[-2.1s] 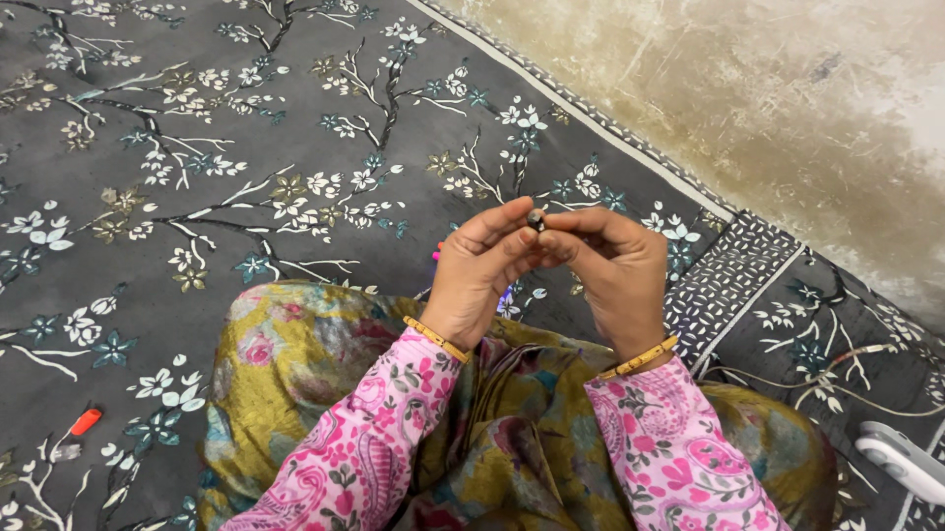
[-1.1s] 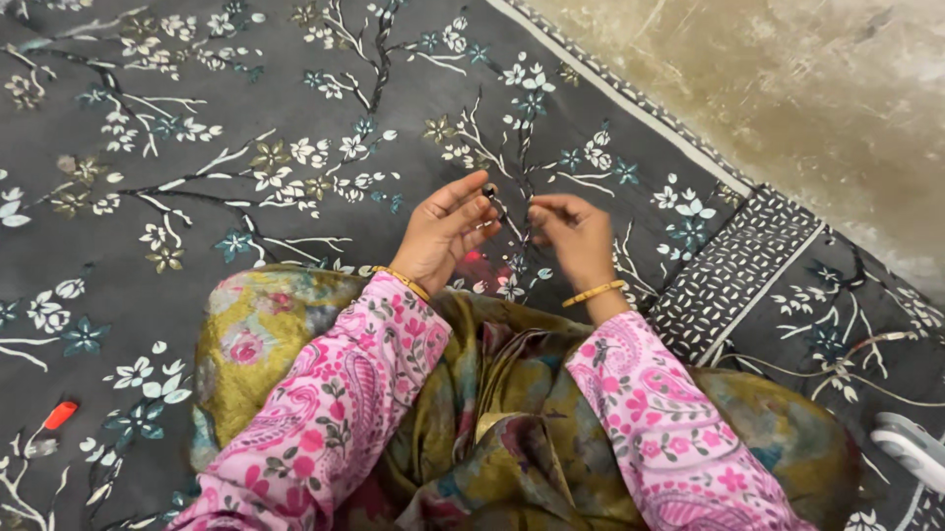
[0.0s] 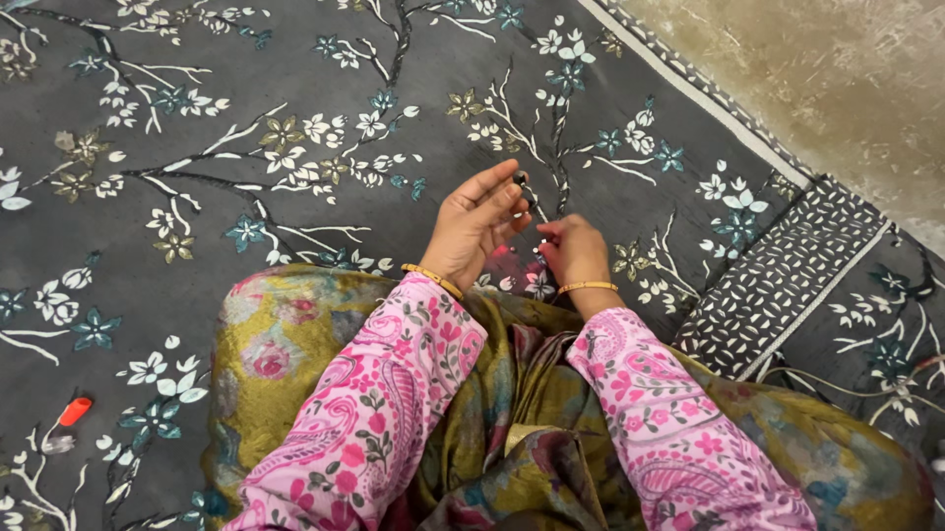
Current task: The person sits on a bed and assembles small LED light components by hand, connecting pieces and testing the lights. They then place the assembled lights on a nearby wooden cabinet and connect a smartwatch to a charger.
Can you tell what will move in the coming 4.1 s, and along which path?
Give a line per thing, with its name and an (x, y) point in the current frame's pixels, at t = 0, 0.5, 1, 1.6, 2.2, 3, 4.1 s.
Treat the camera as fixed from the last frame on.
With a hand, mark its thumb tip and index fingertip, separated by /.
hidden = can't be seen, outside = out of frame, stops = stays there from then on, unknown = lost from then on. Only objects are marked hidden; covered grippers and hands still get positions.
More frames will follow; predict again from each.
small black flashing LED module: (521, 178) (521, 182) (517, 183) (508, 183) (503, 213) (514, 215) (523, 220)
left hand: (510, 190)/(515, 167) (509, 194)/(516, 171) (506, 194)/(512, 171) (496, 194)/(502, 171) (492, 225)/(497, 200) (501, 226)/(508, 203) (510, 229)/(520, 206)
right hand: (543, 247)/(541, 228) (538, 248)/(538, 238) (536, 252)/(531, 244) (538, 203)/(537, 204) (533, 230)/(525, 215) (535, 226)/(530, 215) (534, 231)/(535, 223)

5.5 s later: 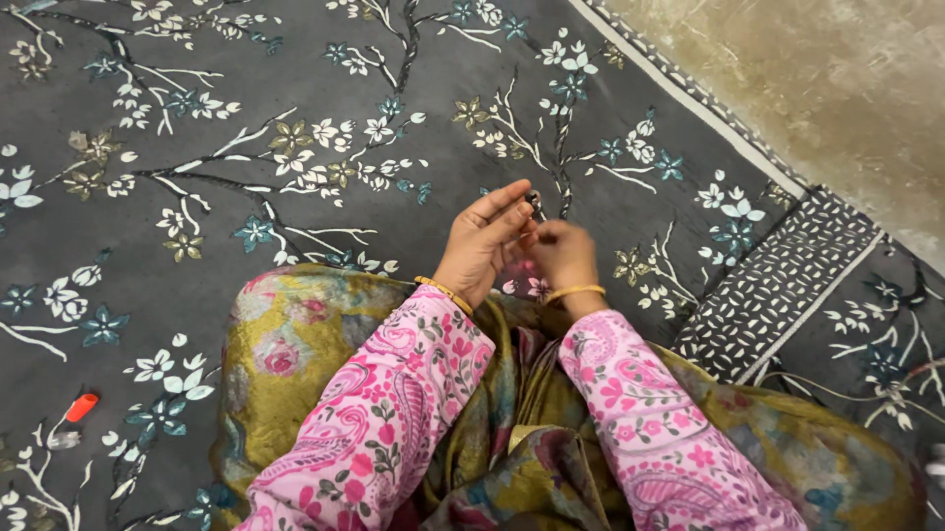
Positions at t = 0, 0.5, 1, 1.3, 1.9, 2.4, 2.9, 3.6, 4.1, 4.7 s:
small black flashing LED module: (532, 198) (531, 206) (538, 207) (540, 212) (548, 228) (550, 233) (560, 232) (558, 238) (563, 239) (570, 231)
left hand: (519, 210)/(525, 186) (518, 217)/(522, 197) (528, 218)/(533, 197) (533, 220)/(540, 201) (541, 236)/(547, 220) (549, 240)/(555, 223) (553, 240)/(555, 204) (552, 240)/(555, 225) (557, 242)/(561, 228) (564, 238)/(569, 216)
right hand: (528, 244)/(528, 243) (555, 208)/(545, 200) (558, 206)/(549, 201) (558, 207)/(549, 202) (564, 221)/(551, 216) (566, 229)/(565, 224) (593, 215)/(569, 216) (570, 235)/(565, 229) (573, 234)/(579, 231) (583, 231)/(576, 221)

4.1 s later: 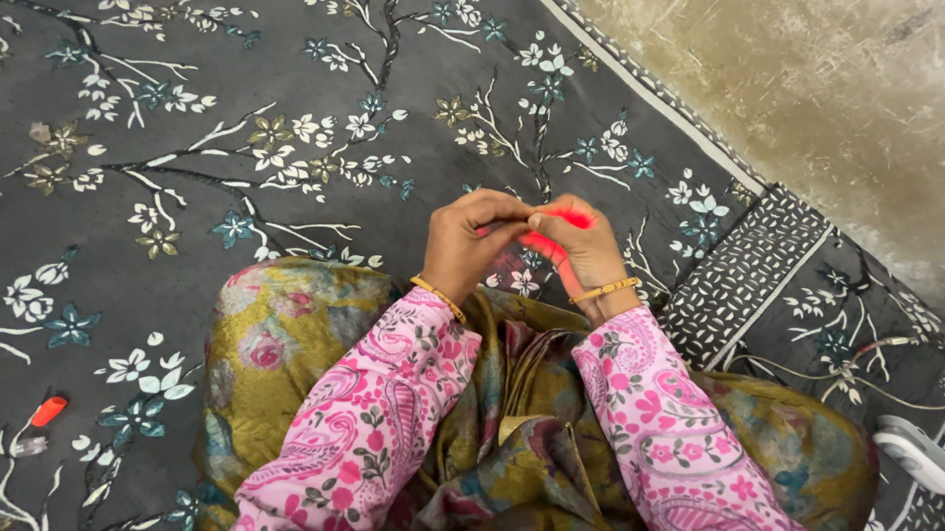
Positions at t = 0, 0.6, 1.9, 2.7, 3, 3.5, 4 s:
left hand: (522, 225)/(526, 210) (529, 220)/(533, 198) (468, 266)/(465, 266) (520, 302)/(510, 274) (477, 275)/(464, 251) (503, 318)/(493, 299) (490, 284)/(485, 281)
right hand: (538, 216)/(545, 212) (549, 211)/(541, 202) (585, 327)/(601, 330) (563, 234)/(555, 224) (550, 245)/(553, 228) (518, 250)/(519, 239) (505, 255)/(509, 245)

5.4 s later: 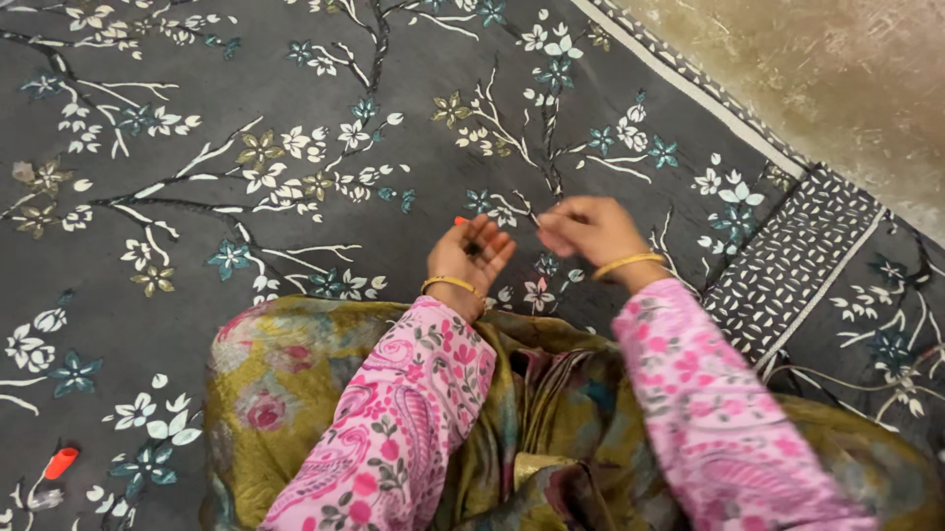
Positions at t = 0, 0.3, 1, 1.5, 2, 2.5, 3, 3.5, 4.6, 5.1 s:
pink LED light: (474, 247) (474, 247) (474, 247) (474, 247) (504, 256) (588, 258) (597, 199) stops
tiny black plastic cap: (472, 248) hidden hidden hidden hidden (442, 233) (543, 267) (755, 338) outside (552, 141)
left hand: (460, 223)/(480, 219) (420, 222)/(437, 224) (352, 190)/(363, 187) (368, 214)/(378, 193) (393, 213)/(405, 191) (436, 204)/(450, 197) (478, 216)/(495, 216) (830, 319)/(859, 315) outside (580, 107)/(589, 84)
right hand: (547, 224)/(544, 230) (565, 332)/(578, 348) (489, 286)/(472, 296) (531, 249)/(522, 239) (487, 253)/(488, 233) (577, 228)/(574, 218) (575, 214)/(575, 194) outside outside (707, 174)/(694, 155)

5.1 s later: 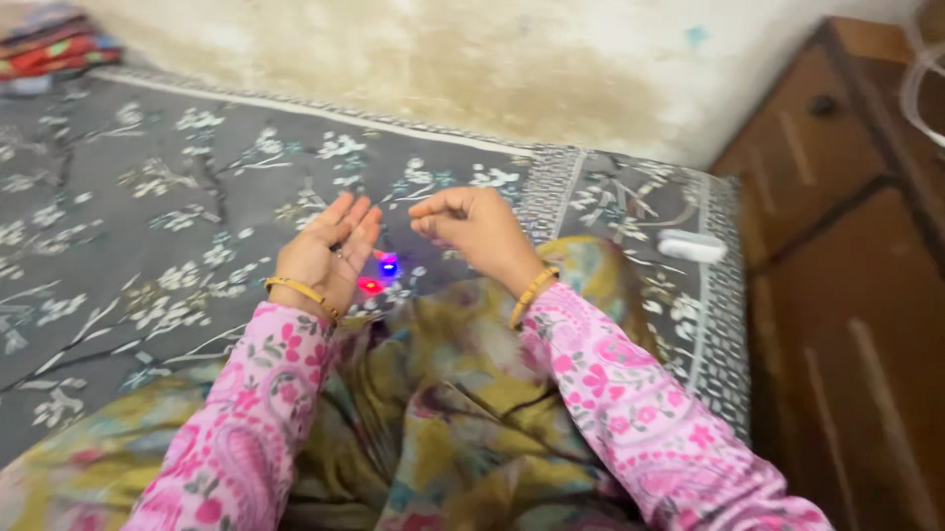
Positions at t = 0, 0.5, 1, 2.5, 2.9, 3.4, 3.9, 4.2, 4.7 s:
small black flashing LED module: hidden hidden hidden (440, 263) (428, 268) (431, 277) (407, 284) (404, 280) (380, 273)
tiny black plastic cap: (335, 248) hidden hidden hidden (317, 270) (328, 287) (336, 283) stops
left hand: (340, 218)/(349, 201) (316, 296)/(317, 282) (314, 279)/(309, 268) (325, 288)/(332, 285) (315, 282)/(341, 271) (312, 280)/(343, 284) (327, 288)/(333, 287) (328, 299)/(329, 294) (327, 297)/(326, 287)
right hand: (425, 222)/(414, 214) (431, 399)/(421, 399) (434, 397)/(425, 398) (370, 255)/(365, 244) (423, 286)/(411, 257) (421, 268)/(419, 261) (420, 270)/(413, 257) (408, 272)/(397, 261) (385, 277)/(385, 265)

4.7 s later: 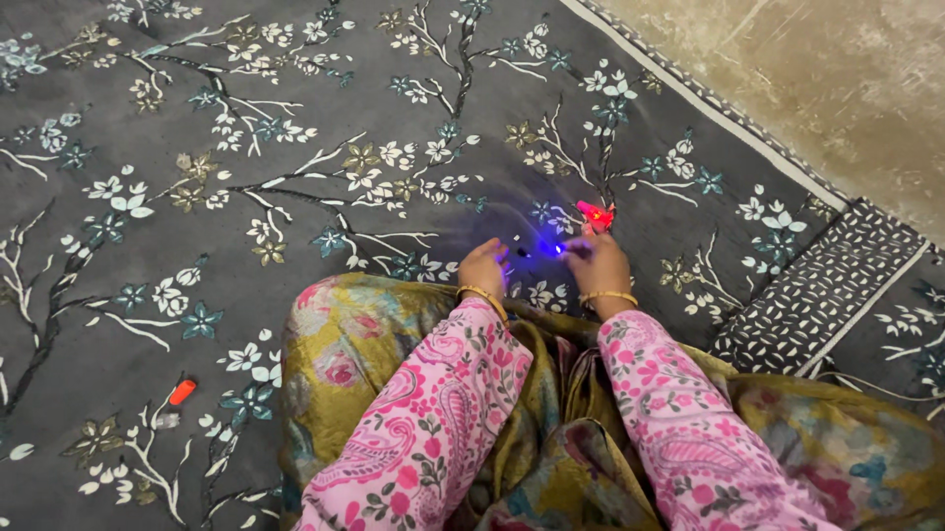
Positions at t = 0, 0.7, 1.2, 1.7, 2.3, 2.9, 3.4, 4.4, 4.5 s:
small black flashing LED module: (558, 249) (404, 220) (324, 274) (318, 274) (618, 239) (647, 232) (640, 229) (620, 234) (620, 233)
orange plastic light casing: (182, 391) (182, 391) (217, 370) (198, 362) (494, 237) (601, 236) (612, 236) stops
left hand: (495, 243)/(498, 232) (311, 261)/(304, 234) (244, 378)/(210, 362) (214, 343)/(209, 348) (494, 217)/(502, 220) (597, 245)/(597, 226) (605, 247)/(607, 223) stops
right hand: (563, 258)/(570, 246) (415, 235)/(405, 222) (325, 289)/(316, 280) (322, 290)/(309, 280) (634, 252)/(622, 242) (661, 243)/(649, 232) (648, 235)/(637, 224) (629, 242)/(628, 218) (628, 239)/(632, 217)

